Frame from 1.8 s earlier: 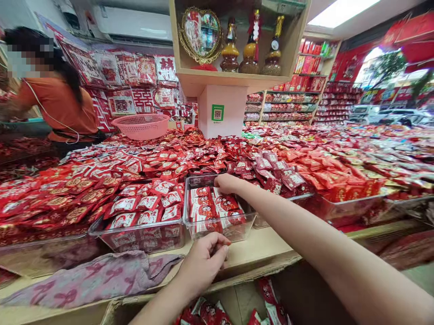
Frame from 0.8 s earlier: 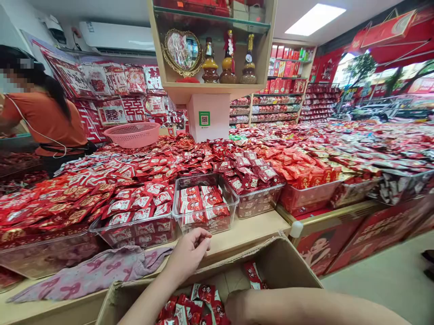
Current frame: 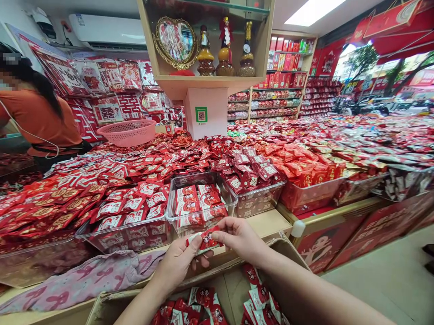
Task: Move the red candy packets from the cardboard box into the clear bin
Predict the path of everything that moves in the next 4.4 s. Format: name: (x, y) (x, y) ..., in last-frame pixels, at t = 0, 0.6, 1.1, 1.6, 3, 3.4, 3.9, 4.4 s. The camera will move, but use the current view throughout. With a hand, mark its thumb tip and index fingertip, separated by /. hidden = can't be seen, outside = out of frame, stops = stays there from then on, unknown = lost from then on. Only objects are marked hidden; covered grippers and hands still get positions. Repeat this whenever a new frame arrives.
red and white candy packet: (204, 239) (205, 245) (210, 249) (214, 250) (238, 196) (237, 195) (232, 189) (204, 180)
left hand: (205, 237)/(214, 245) (211, 249)/(210, 231) (214, 258)/(214, 240) (214, 261)/(213, 233) (204, 188)/(204, 185) (204, 191)/(207, 186) (206, 193)/(206, 189) (195, 175)/(194, 172)
right hand: (212, 235)/(216, 236) (214, 232)/(215, 237) (210, 248)/(211, 245) (211, 256)/(213, 243) (245, 197)/(246, 193) (243, 197)/(247, 195) (234, 191)/(241, 192) (210, 178)/(207, 176)

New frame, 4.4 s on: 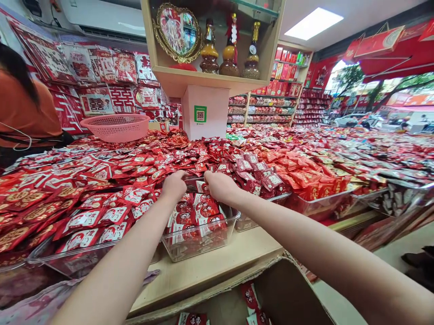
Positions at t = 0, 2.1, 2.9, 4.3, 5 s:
left hand: (192, 181)/(191, 177) (200, 199)/(199, 193) (205, 202)/(206, 200) (177, 236)/(184, 231) (176, 218)/(184, 217)
right hand: (210, 186)/(206, 183) (204, 196)/(202, 195) (214, 213)/(211, 209) (218, 223)/(215, 216) outside

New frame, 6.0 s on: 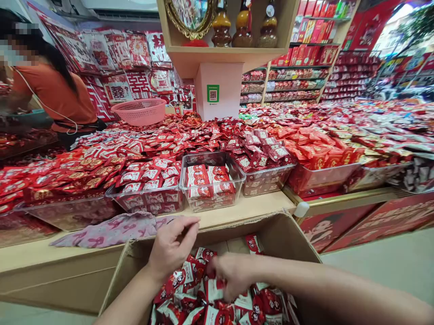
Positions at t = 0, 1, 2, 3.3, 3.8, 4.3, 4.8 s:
red and white candy packet: (215, 285) (214, 234) (213, 234) (208, 166) stops
left hand: (196, 227)/(201, 220) (205, 223)/(206, 236) (199, 222)/(200, 208) (186, 213)/(190, 207) (186, 215)/(192, 208) (186, 216)/(192, 210) (188, 217)/(193, 212)
right hand: (229, 302)/(213, 281) (213, 239)/(215, 238) (212, 247)/(210, 229) (213, 164)/(215, 163) (210, 167)/(212, 164) stops

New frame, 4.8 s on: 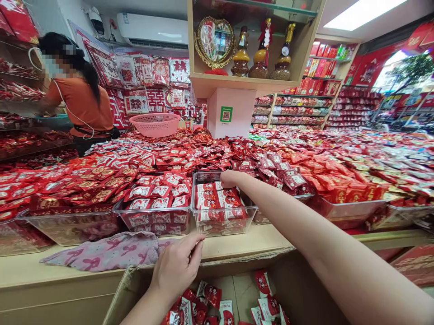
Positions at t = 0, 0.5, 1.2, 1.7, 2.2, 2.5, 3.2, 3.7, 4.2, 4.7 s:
red and white candy packet: (220, 185) hidden hidden hidden hidden hidden hidden (193, 214) (213, 223) (204, 229)
left hand: (199, 245)/(205, 239) (199, 246)/(205, 241) (199, 245)/(206, 239) (199, 246)/(206, 240) (200, 246)/(206, 240) (200, 245)/(206, 239) (200, 244)/(206, 239) (193, 209)/(191, 201) (214, 216)/(202, 200) (204, 223)/(198, 206)
right hand: (222, 187)/(224, 184) (221, 187)/(221, 183) (223, 185)/(221, 186) (218, 186)/(220, 183) (222, 188)/(223, 186) (222, 188)/(224, 185) (219, 186)/(221, 183) (206, 228)/(205, 228) (226, 208)/(226, 228) (214, 233)/(217, 228)

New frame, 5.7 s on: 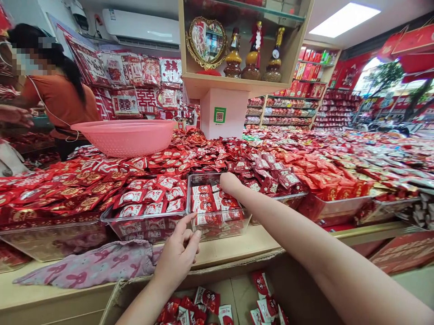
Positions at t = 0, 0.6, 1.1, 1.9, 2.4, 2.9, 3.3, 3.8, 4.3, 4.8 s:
red and white candy packet: hidden hidden hidden hidden outside (221, 256) (224, 257) (224, 244) (223, 251) (227, 255)
left hand: (200, 232)/(198, 215) (202, 233)/(198, 214) (200, 231)/(198, 216) (208, 241)/(207, 226) (205, 241)/(209, 237) (216, 238)/(218, 249) (216, 241)/(219, 253) (225, 245)/(219, 231) (229, 255)/(226, 242) (234, 262)/(233, 251)
right hand: (218, 185)/(221, 183) (217, 185)/(219, 182) (210, 210)/(206, 213) outside outside (228, 248)/(228, 261) (231, 243)/(228, 253) (233, 258)/(230, 232) (235, 246)/(238, 254) (235, 250)/(238, 254)

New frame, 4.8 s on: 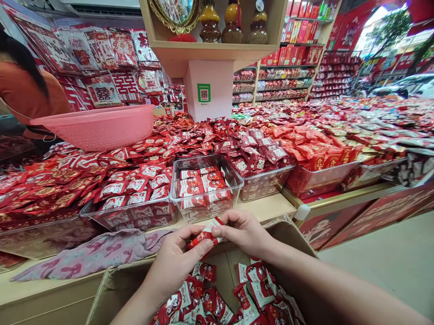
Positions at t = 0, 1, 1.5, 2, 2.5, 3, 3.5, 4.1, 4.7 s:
red and white candy packet: (207, 236) (207, 239) (203, 205) (186, 170) stops
red and white candy packet: hidden hidden hidden hidden hidden hidden hidden (193, 281) (206, 229)
left hand: (213, 241)/(213, 231) (204, 230)/(208, 226) (179, 218)/(192, 219) (193, 225)/(201, 232) (197, 228)/(203, 239) (194, 227)/(200, 234) (197, 228)/(203, 235) (162, 219)/(195, 228) (207, 236)/(206, 224)
right hand: (212, 231)/(218, 233) (210, 250)/(206, 242) (211, 203)/(208, 198) (189, 167)/(191, 165) (189, 170)/(191, 170) (165, 187)/(166, 186) outside (192, 262)/(197, 265) (212, 221)/(216, 222)

